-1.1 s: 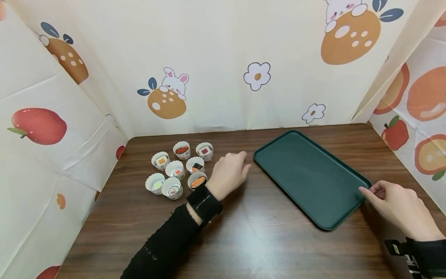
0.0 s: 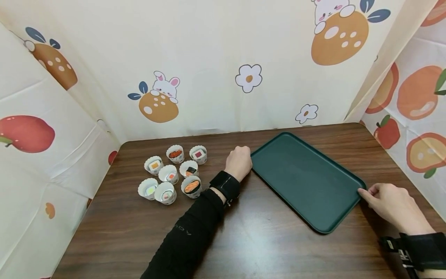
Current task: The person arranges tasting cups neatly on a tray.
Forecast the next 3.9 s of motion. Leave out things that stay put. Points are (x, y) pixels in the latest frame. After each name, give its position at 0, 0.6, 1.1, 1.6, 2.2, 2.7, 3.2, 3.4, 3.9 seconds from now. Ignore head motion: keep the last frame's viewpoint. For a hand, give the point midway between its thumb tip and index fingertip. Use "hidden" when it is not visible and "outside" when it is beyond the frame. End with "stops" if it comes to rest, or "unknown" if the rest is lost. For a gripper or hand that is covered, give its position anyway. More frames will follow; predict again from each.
dark green tray: (307, 181) (301, 185) (293, 187) (288, 189) (275, 191) (266, 192) (260, 193) stops
left hand: (248, 159) (241, 169) (233, 176) (228, 186) (216, 203) (208, 217) (204, 224) stops
right hand: (369, 197) (360, 194) (353, 189) (345, 184) (324, 176) (309, 171) (303, 171) stops

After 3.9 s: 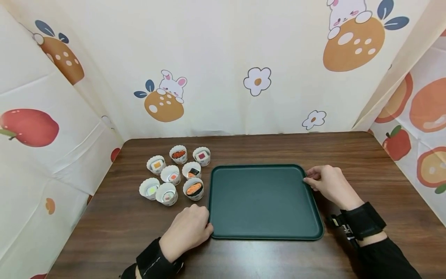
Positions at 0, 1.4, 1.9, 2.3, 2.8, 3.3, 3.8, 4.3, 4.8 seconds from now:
paper cup with orange-topped sushi: (194, 189) (194, 189) (194, 189) (196, 188) (196, 191) (196, 190) (196, 191) (198, 188) (205, 177)
left hand: (203, 230) (191, 177) (196, 186) (197, 188) (197, 191) (199, 189) (198, 190) (199, 186) (208, 176)
right hand: (306, 180) (306, 173) (303, 174) (303, 174) (303, 173) (302, 174) (302, 174) (300, 174) (281, 168)

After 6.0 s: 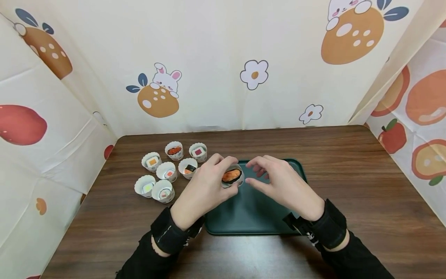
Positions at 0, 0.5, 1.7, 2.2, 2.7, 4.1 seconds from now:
paper cup with orange-topped sushi: (233, 176) (236, 177) (240, 174) (243, 173) (246, 174) (247, 179)
left hand: (237, 175) (240, 176) (237, 171) (237, 171) (240, 174) (211, 168)

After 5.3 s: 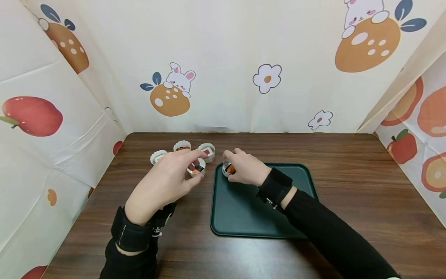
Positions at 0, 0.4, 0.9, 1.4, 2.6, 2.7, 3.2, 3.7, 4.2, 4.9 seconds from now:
left hand: (204, 166) (204, 167) (205, 166) (205, 166) (201, 168) (201, 168) (202, 167) (197, 167) (167, 168) (156, 184)
right hand: (226, 170) (223, 169) (224, 170) (224, 168) (250, 171) (254, 174) (256, 182) (257, 187) (256, 189) (261, 187)

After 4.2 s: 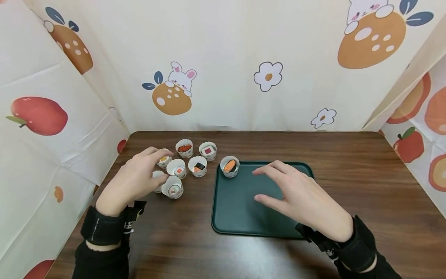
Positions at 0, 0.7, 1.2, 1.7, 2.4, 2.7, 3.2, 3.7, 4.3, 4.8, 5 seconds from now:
paper cup with green-centered sushi: (157, 181) (157, 181) (158, 181) (158, 180) (155, 181) (153, 181) (154, 173) (180, 170) (218, 172) (238, 173) (242, 175)
left hand: (168, 166) (157, 182) (159, 181) (159, 180) (158, 181) (153, 180) (155, 171) (184, 167) (223, 169) (241, 168) (245, 170)
right hand: (255, 188) (260, 186) (262, 186) (265, 185) (268, 184) (269, 184) (271, 183) unknown

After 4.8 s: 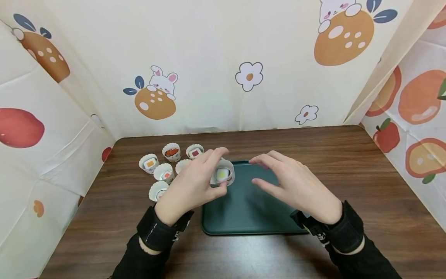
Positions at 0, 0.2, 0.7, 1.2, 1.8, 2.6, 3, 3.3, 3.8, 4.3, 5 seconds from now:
paper cup with green-centered sushi: (222, 173) (226, 174) (235, 178) (238, 178) (241, 175) (248, 176) (249, 177) (248, 176) (247, 173) (240, 166) (237, 165)
left hand: (226, 168) (230, 170) (238, 174) (243, 176) (238, 173) (240, 173) (240, 178) (230, 172) (197, 158) (185, 155) (186, 157)
right hand: (253, 175) (252, 175) (247, 178) (245, 178) (245, 178) (242, 178) (245, 177) (247, 177) (246, 173) (238, 166) (234, 165)

